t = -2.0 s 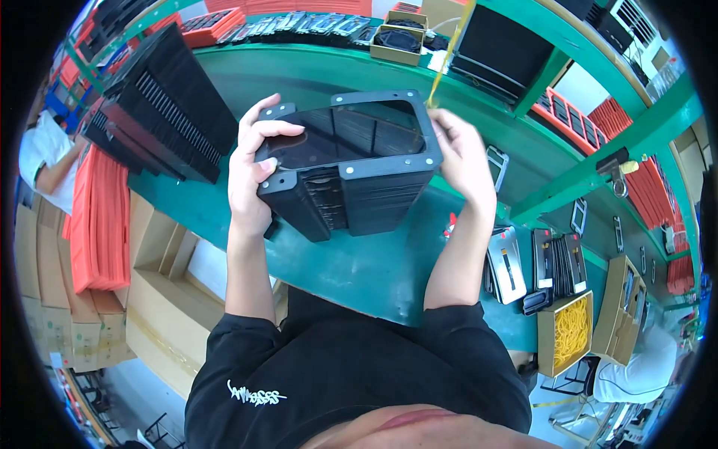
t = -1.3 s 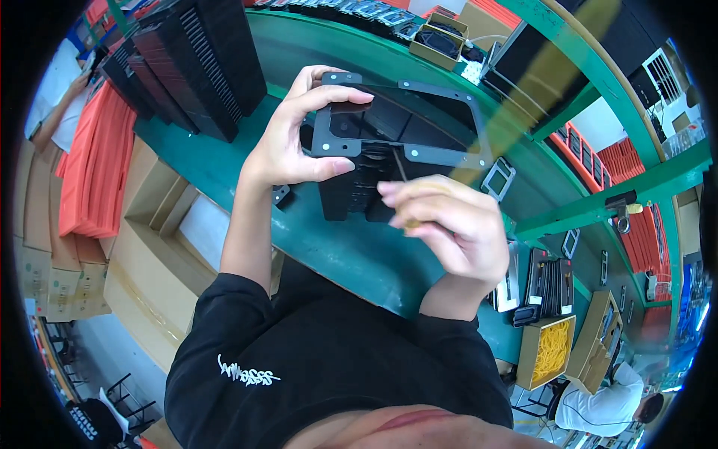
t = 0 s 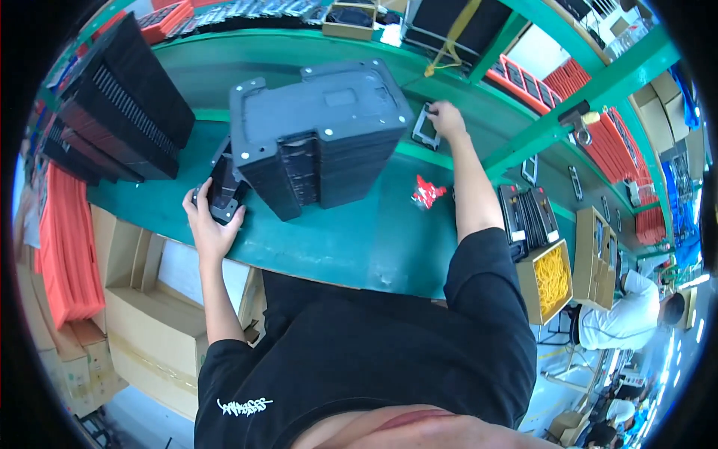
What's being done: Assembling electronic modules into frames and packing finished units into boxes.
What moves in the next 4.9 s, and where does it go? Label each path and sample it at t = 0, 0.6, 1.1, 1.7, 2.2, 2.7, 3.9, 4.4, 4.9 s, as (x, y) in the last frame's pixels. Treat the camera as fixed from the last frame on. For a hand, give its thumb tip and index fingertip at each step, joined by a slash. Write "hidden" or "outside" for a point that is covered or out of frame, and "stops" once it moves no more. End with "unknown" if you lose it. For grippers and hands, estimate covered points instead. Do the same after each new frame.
black plastic fixture tray: (228, 182) (226, 198) stops
silver metal phone frame: (427, 126) (428, 110) (298, 109) (317, 104) (317, 104) (317, 104) (317, 104) (317, 104) hidden
black phone screen panel: (473, 221) (473, 221) (476, 218) (479, 215) (397, 238) (366, 264) (306, 76) (363, 89) (349, 90)
left hand: (238, 210)/(209, 180) (244, 202)/(177, 122) (288, 169)/(259, 87) (236, 248)/(265, 245) (404, 290)/(396, 218) (375, 293)/(373, 249) (252, 120)/(246, 37) (319, 114)/(319, 34) (305, 128)/(310, 43)
right hand: (427, 113)/(431, 109) (451, 93)/(459, 105) (331, 96)/(361, 90) (462, 225)/(466, 210) (395, 250)/(391, 233) (382, 248)/(378, 246) (432, 85)/(419, 66) (392, 81)/(384, 52) (380, 99)/(375, 56)

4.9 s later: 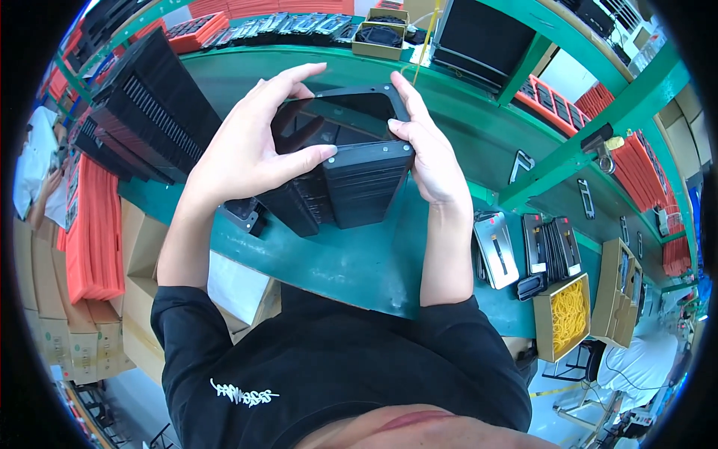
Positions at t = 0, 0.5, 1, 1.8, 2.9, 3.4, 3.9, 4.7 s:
black plastic fixture tray: (342, 129) (342, 129) (329, 132) (307, 105) (246, 200) (254, 184) (247, 189) (247, 189)
black phone screen panel: (337, 121) (326, 127) (326, 126) (304, 100) (244, 196) (252, 181) stops
thin pick tool on yellow elastic cord: (414, 81) (414, 81) (438, 105) (439, 179) (452, 149) hidden hidden hidden
small knife with yellow handle: (613, 144) (613, 144) (613, 144) (613, 144) (613, 144) (668, 147) (208, 230) (223, 314)
large cardboard box of parts: (142, 337) (142, 337) (142, 337) (142, 337) (142, 337) (142, 337) (156, 371) (151, 366)
left hand: (317, 150)/(323, 67) (270, 155)/(282, 115) (251, 149)/(276, 116) (260, 135)/(263, 105) (251, 214)/(230, 191) (257, 225)/(231, 195) (146, 336)/(137, 337) (142, 335)/(135, 346)
right hand: (396, 123)/(395, 78) (401, 126)/(382, 98) (442, 103)/(438, 100) (451, 163)/(422, 133) (599, 156)/(606, 158) (657, 133)/(657, 126) (197, 234)/(184, 215) (226, 306)/(230, 314)

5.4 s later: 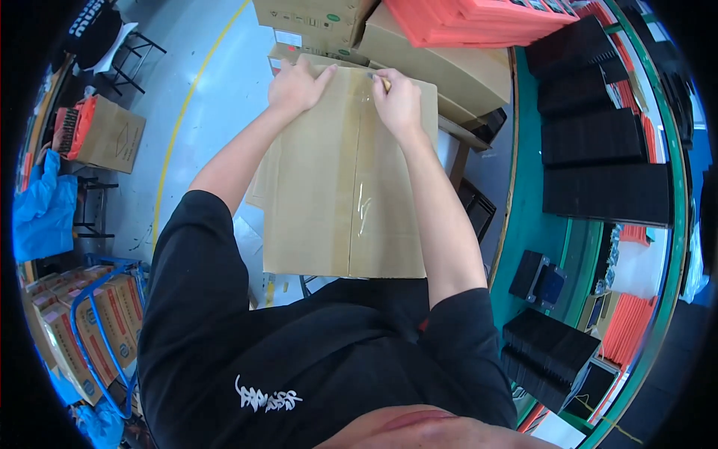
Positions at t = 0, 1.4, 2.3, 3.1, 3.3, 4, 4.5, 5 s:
small knife with yellow handle: (381, 81) (357, 159) (381, 286) (371, 277) (361, 279) (345, 277) (344, 299) (406, 81)
large cardboard box of parts: (350, 174) (351, 176) (346, 188) (345, 186) (344, 192) (344, 191) (344, 186) (364, 174)
left hand: (334, 70)/(302, 63) (336, 67)/(302, 63) (325, 56)/(296, 56) (324, 54)/(296, 53) (325, 55)/(296, 53) (325, 52)/(295, 50) (321, 49)/(304, 50) (324, 58)/(309, 63)
right hand: (377, 80)/(380, 77) (356, 172)/(356, 178) (389, 285)/(380, 275) (373, 275)/(367, 270) (359, 278)/(353, 274) (339, 278)/(334, 273) (353, 295)/(349, 291) (412, 78)/(414, 76)

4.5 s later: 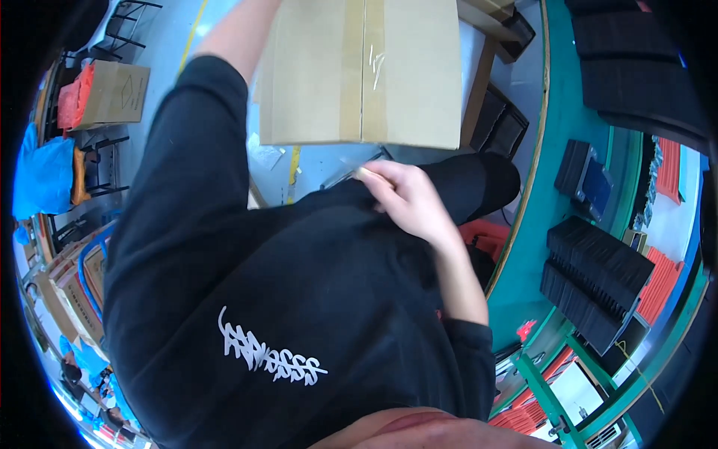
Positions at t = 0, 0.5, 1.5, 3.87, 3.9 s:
small knife with yellow handle: (359, 174) outside outside (426, 91) (430, 91)
large cardboard box of parts: (361, 70) (380, 42) (372, 15) (380, 52) (383, 46)
left hand: outside outside outside (316, 21)/(289, 30) (315, 20)/(290, 30)
right hand: (370, 169)/(366, 168) outside outside (432, 100)/(433, 99) (436, 102)/(435, 100)

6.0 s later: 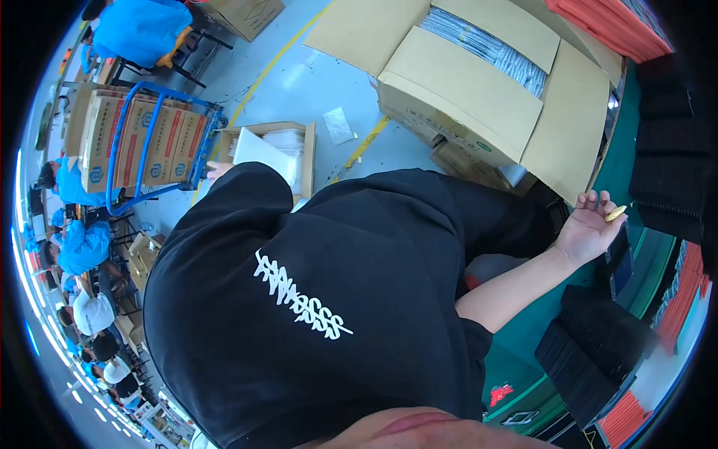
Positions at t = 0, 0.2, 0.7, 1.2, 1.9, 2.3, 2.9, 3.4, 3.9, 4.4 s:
small knife with yellow handle: (616, 212) (607, 207) (519, 181) (554, 216) (492, 128) (522, 132) (520, 139) (547, 163) outside outside
large cardboard box of parts: (471, 73) (471, 73) (484, 64) (485, 82) (482, 54) (503, 60) (504, 51) (498, 63) (578, 125) (536, 82)
white foam sheet: (265, 157) (291, 161) (291, 161) (291, 161) (291, 161) (291, 161) hidden hidden hidden hidden
left hand: (316, 138)/(309, 136) (265, 140)/(244, 132) (446, 70)/(446, 47) (367, 161)/(402, 130) (379, 107)/(411, 104) (472, 34)/(469, 46) outside (519, 12)/outside (499, 224)/(517, 227) (522, 63)/(570, 71)
right hand: (622, 219)/(606, 211) (612, 215)/(593, 206) (526, 179)/(509, 175) (551, 212)/(532, 193) (483, 137)/(488, 144) (513, 135)/(510, 138) (515, 143)/(504, 148) (540, 172)/(531, 163) outside outside

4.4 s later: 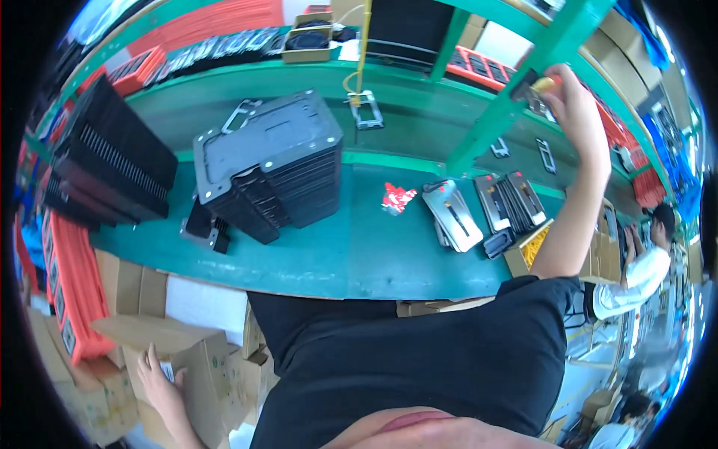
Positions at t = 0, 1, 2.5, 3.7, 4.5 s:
large cardboard box of parts: (179, 376) (158, 362) stops
silver metal phone frame: (241, 114) (241, 124) (264, 135) stops
silver metal phone frame: (366, 109) (366, 109) hidden (378, 191) (367, 182)
black phone screen panel: (453, 214) (453, 214) (453, 214) (453, 214) (356, 235)
left hand: (175, 377)/(149, 346) (269, 268)/(266, 268) (252, 201)/(198, 121) (255, 199)/(207, 143) (367, 259)/(364, 215)
right hand: (548, 91)/(548, 74) (246, 111)/(254, 107) (300, 130)/(327, 93) (378, 176)/(377, 169) (366, 260)/(361, 243)

